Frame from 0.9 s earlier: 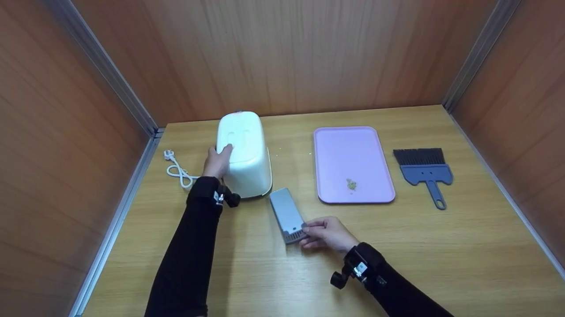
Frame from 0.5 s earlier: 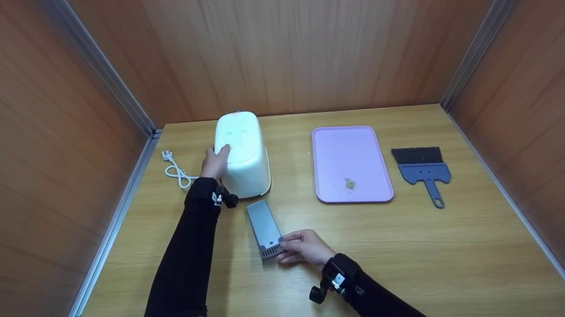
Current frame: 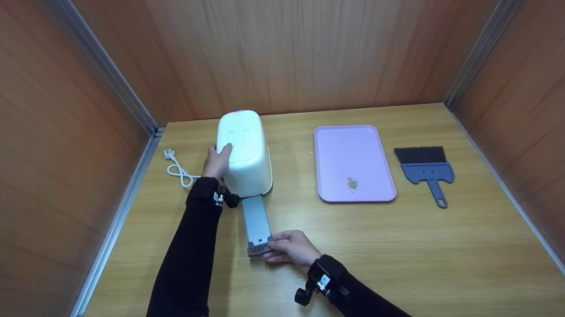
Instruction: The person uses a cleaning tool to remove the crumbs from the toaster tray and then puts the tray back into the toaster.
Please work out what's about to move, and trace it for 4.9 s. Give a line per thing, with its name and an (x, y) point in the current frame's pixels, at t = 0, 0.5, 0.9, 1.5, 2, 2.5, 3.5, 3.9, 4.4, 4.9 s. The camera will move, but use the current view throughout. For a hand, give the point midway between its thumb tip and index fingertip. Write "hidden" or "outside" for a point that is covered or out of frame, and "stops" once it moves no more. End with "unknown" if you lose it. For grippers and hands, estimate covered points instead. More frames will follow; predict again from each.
gray toaster crumb tray: (257, 225) (255, 220) (253, 214) (253, 212) (252, 208) (250, 204) (251, 199) stops
right hand: (263, 243) (261, 237) (258, 228) (258, 222) (256, 215) (256, 209) (257, 201) stops

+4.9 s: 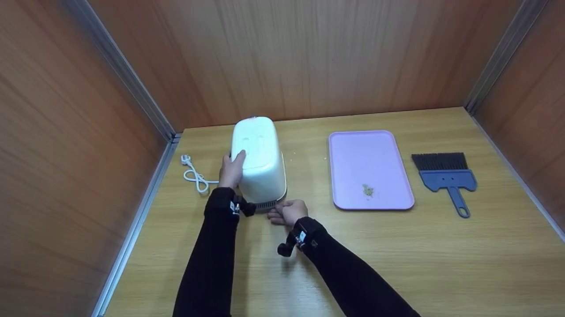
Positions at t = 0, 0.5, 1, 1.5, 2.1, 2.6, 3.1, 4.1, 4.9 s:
right hand: (271, 207) (271, 207) (270, 206) (273, 202) (273, 191) stops

